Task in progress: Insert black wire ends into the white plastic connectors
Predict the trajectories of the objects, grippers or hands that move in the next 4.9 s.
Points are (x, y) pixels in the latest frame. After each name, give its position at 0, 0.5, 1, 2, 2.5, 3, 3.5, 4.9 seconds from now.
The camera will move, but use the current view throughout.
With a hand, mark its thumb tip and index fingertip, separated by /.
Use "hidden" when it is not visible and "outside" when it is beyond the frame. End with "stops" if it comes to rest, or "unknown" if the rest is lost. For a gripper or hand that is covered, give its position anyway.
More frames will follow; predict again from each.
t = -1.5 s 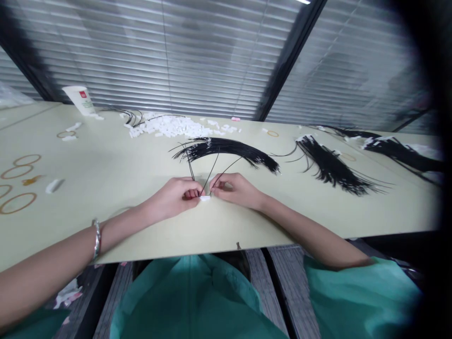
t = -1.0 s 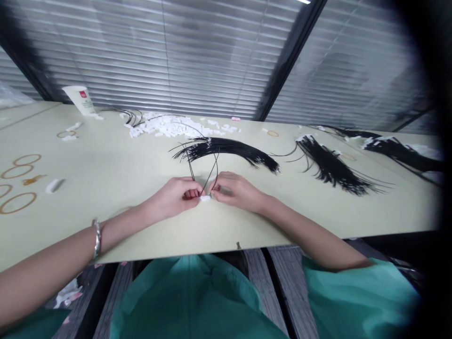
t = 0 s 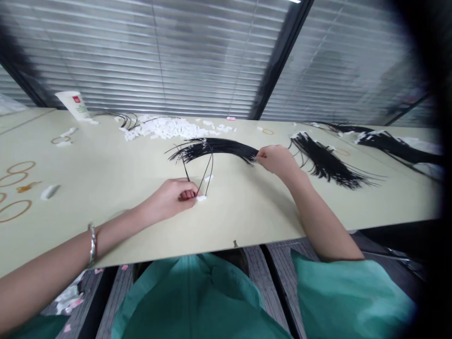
thin black wire: hidden (226, 153) (231, 156) (251, 169) (251, 177) (224, 159) (222, 157) (217, 155)

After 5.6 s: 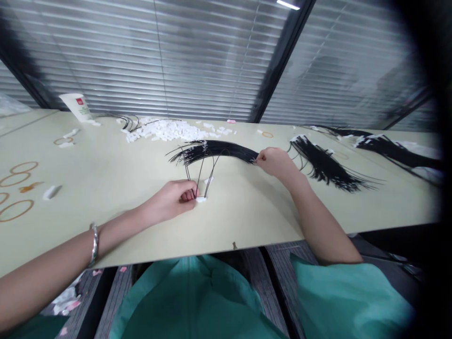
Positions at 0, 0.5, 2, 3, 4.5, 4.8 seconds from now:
thin black wire: (230, 154) (337, 61) (218, 160) (207, 161) hidden hidden
right hand: (262, 160)/(260, 161) (311, 115)/(306, 113) (208, 192)/(216, 198) (206, 194)/(207, 197) (256, 153)/(253, 154) (251, 173)/(253, 173)

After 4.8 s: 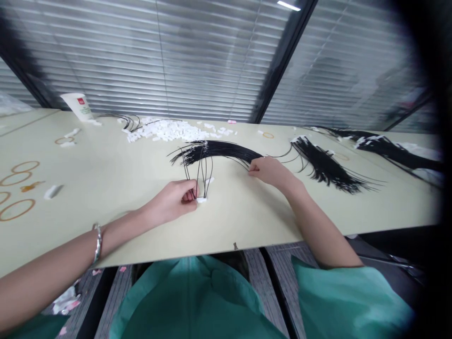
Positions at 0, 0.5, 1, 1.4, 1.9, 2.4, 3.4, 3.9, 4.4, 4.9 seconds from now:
thin black wire: (225, 156) (238, 143) (315, 130) (277, 184) (234, 167) (234, 167) (262, 212) (259, 208) (221, 234) (231, 166)
right hand: (252, 173)/(254, 174) (269, 138)/(260, 144) (287, 134)/(284, 136) (209, 195)/(207, 195) (208, 195)/(208, 195) (207, 195)/(210, 195) (208, 195)/(211, 195) (208, 196)/(209, 196) (209, 198)/(215, 199) (213, 176)/(218, 181)

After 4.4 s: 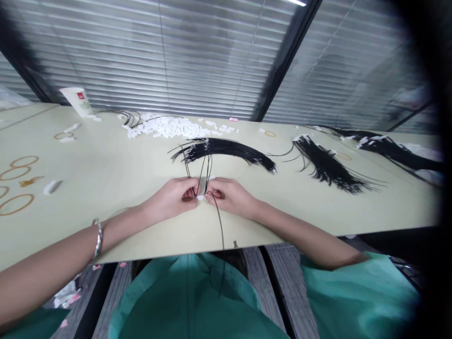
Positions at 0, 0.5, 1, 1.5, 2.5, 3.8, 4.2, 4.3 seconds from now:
thin black wire: (222, 232) (232, 163) (242, 140) (249, 163) (241, 167) (242, 164) stops
thin black wire: hidden hidden hidden hidden (295, 124) (242, 166) (260, 174) (263, 198)
right hand: (210, 196)/(216, 197) (214, 174)/(219, 179) (257, 159)/(254, 160) (258, 163)/(256, 163) (276, 131)/(272, 132) (208, 188)/(209, 193) (206, 190)/(208, 194) (205, 189)/(205, 192)

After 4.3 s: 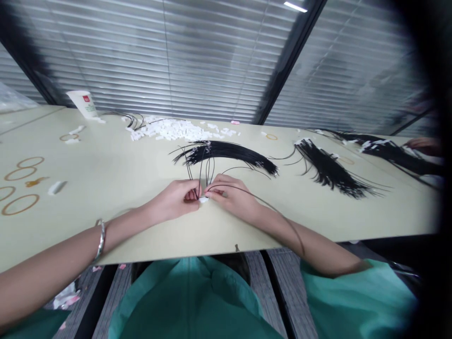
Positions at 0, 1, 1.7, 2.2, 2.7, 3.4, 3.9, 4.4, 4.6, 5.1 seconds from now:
thin black wire: (240, 167) (244, 172) (246, 169) (247, 168) (244, 173) stops
thin black wire: (265, 202) (232, 239) (237, 162) (249, 172) (260, 193) (261, 193) (260, 193) hidden hidden hidden
thin black wire: hidden hidden hidden hidden hidden (271, 126) (313, 128) (257, 188) stops
right hand: (207, 192)/(207, 195) (212, 192)/(209, 196) (234, 160)/(234, 166) (294, 130)/(283, 134) (261, 167)/(258, 166) (323, 131)/(317, 134) (325, 116)/(317, 115) (208, 191)/(207, 192) stops

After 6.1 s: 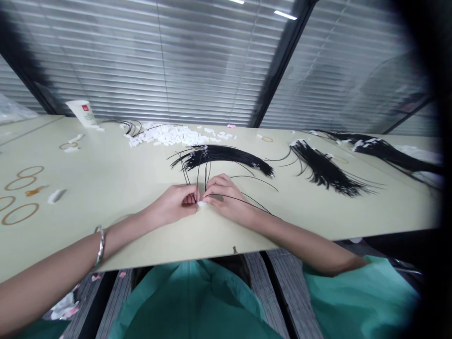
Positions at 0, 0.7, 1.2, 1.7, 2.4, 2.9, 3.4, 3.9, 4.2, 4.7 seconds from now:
thin black wire: (247, 202) (255, 194) (257, 193) (257, 193) (256, 192) hidden hidden hidden hidden hidden
thin black wire: hidden hidden hidden (242, 150) (235, 157) (229, 165) (234, 169) (233, 171) (243, 181) (249, 181)
right hand: (205, 199)/(205, 200) (296, 136)/(291, 133) (258, 171)/(257, 171) (269, 149)/(261, 145) (292, 133)/(293, 120) (202, 195)/(196, 190) (205, 196)/(198, 193) (202, 195)/(196, 193) (203, 196)/(196, 191) (208, 193)/(200, 189)

